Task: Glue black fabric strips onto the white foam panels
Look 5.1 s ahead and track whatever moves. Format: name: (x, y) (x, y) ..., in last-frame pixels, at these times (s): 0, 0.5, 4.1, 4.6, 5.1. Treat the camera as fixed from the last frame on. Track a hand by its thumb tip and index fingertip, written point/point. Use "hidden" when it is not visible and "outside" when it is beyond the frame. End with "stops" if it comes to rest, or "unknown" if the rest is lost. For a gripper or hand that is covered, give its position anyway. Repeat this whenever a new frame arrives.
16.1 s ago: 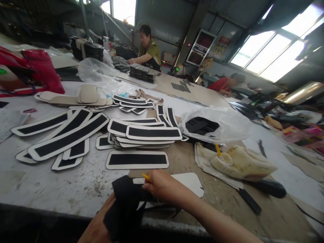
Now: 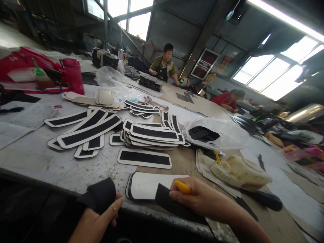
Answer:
yellow-handled glue brush: (183, 188) (147, 176) (220, 181) (209, 183) (222, 186)
bunch of black fabric strips: hidden (118, 173) hidden hidden (109, 171)
black fabric strip: (177, 206) (160, 189) (162, 185) (150, 180) (160, 182)
white foam panel: (162, 187) (162, 187) (162, 185) (150, 181) (159, 184)
right hand: (171, 194)/(180, 204) (147, 180)/(149, 182) (204, 174)/(207, 177) (193, 180)/(200, 186) (205, 180)/(208, 186)

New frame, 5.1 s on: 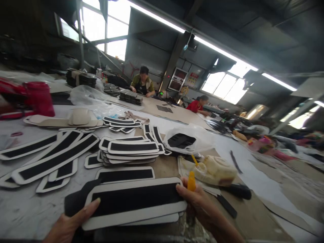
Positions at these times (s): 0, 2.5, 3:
yellow-handled glue brush: (191, 188) (161, 183) (145, 198)
bunch of black fabric strips: (78, 200) (96, 194) (92, 200)
black fabric strip: (137, 199) (133, 148) (133, 148)
white foam panel: (136, 201) (133, 148) (133, 148)
left hand: (99, 201)/(98, 198) (114, 202)/(100, 227) (109, 205)/(101, 238)
right hand: (177, 186)/(182, 191) (169, 165)/(162, 180) (154, 178)/(146, 190)

